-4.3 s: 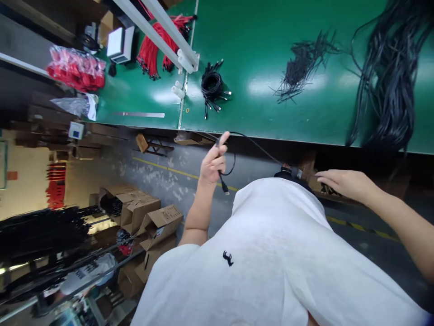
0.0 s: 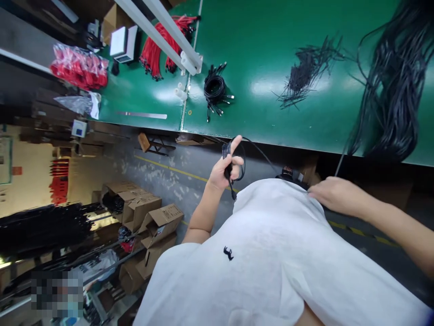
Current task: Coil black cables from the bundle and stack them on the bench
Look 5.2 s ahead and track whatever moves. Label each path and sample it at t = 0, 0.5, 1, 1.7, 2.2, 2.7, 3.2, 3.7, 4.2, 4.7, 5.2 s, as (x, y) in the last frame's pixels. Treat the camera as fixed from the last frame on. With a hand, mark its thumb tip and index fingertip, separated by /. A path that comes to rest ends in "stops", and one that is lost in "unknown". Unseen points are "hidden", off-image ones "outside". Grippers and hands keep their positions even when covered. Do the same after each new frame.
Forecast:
black cable: (235, 160) (277, 171) (243, 158) (248, 167) (274, 171) (270, 180) (250, 169) (239, 158) (251, 171) (254, 162) (261, 147)
left hand: (235, 152)/(240, 143) (280, 179)/(283, 190) (253, 153)/(260, 150) (232, 152)/(244, 144) (283, 182)/(287, 188) (279, 185)/(277, 192) (239, 156)/(235, 169) (235, 165)/(241, 172) (238, 170)/(240, 177) (249, 153)/(250, 162) (259, 136)/(257, 150)
right hand: (314, 188)/(317, 193) (302, 162)/(305, 166) (312, 200)/(315, 201) (338, 164)/(341, 168) (294, 175)/(292, 178) (272, 175)/(275, 177) (264, 156)/(272, 142) unknown

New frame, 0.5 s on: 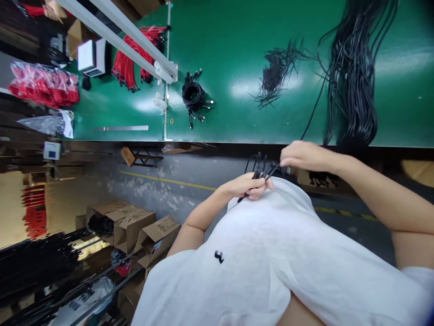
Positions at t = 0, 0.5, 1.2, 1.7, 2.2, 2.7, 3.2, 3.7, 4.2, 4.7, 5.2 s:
black cable: (261, 169) (227, 161) (235, 168) (259, 169) (257, 179) (236, 171) (224, 162) (238, 172) (240, 163) (244, 148) (242, 134)
left hand: (263, 177)/(269, 187) (235, 156)/(243, 151) (215, 156)/(227, 147) (267, 179)/(273, 184) (263, 183)/(264, 189) (223, 159)/(222, 173) (220, 169)/(228, 175) (224, 174)/(228, 179) (233, 155)/(236, 164) (239, 138)/(240, 151) (235, 127)/(237, 142)
right hand: (283, 157)/(288, 161) (297, 192)/(301, 193) (317, 155)/(320, 158) (277, 171)/(276, 174) (258, 173)/(261, 176) (248, 157)/(253, 142) unknown

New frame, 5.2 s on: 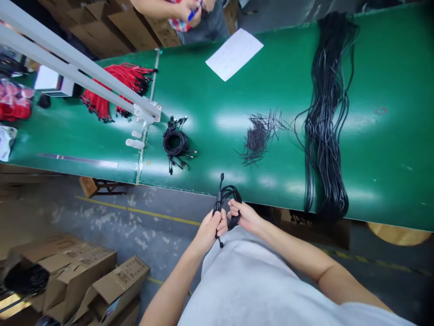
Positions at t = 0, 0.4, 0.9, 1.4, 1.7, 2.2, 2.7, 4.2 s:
black cable: (228, 206) (223, 205) (227, 195) (249, 200) (233, 203) (221, 215) (222, 220) (230, 180)
left hand: (220, 210)/(222, 219) (220, 203)/(218, 212) (231, 198)/(229, 206) (246, 209)/(248, 216) (227, 211)/(229, 196) (231, 226)/(237, 217) (232, 235)/(234, 232) (236, 188)/(230, 174)
right hand: (228, 200)/(231, 206) (289, 132)/(288, 130) (293, 134)/(292, 133) (241, 207)/(241, 206) (227, 212)/(232, 209) (229, 230)/(231, 226) (230, 236)/(237, 232) (237, 190)/(237, 188)

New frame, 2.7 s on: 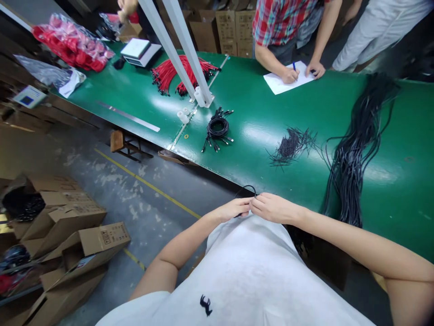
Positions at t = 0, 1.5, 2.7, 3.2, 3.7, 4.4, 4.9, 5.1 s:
black cable: (248, 195) (260, 168) (259, 177) (263, 190) (262, 166) (257, 165) (240, 140) (226, 126)
left hand: (255, 208)/(254, 210) (263, 176)/(260, 164) (263, 184)/(263, 176) (266, 182)/(268, 183) (270, 178)/(271, 177) (260, 182)/(260, 184) (236, 145)/(237, 144) (219, 124)/(222, 122)
right hand: (252, 209)/(257, 210) (264, 177)/(263, 177) (268, 179)/(267, 181) (267, 182)/(266, 184) (272, 181)/(276, 188) (261, 178)/(261, 172) (235, 156)/(235, 152) (236, 160)/(235, 151)

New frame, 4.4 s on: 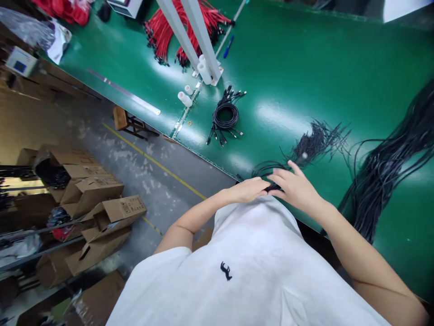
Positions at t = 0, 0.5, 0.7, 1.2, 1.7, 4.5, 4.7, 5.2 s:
black cable: (267, 174) (250, 141) (236, 118) (226, 116) stops
black cable: hidden hidden hidden hidden (313, 222) (324, 259) (284, 233) (261, 219)
left hand: (268, 193)/(267, 192) (244, 144)/(247, 142) (227, 114)/(231, 111) (219, 118)/(217, 108) (237, 169)/(239, 164) (243, 227)/(239, 227) (281, 252)/(279, 251) (246, 222)/(251, 218)
right hand: (269, 190)/(270, 182) (243, 158)/(243, 152) (243, 161)/(243, 150) (255, 197)/(254, 196) (301, 224)/(301, 227) unknown

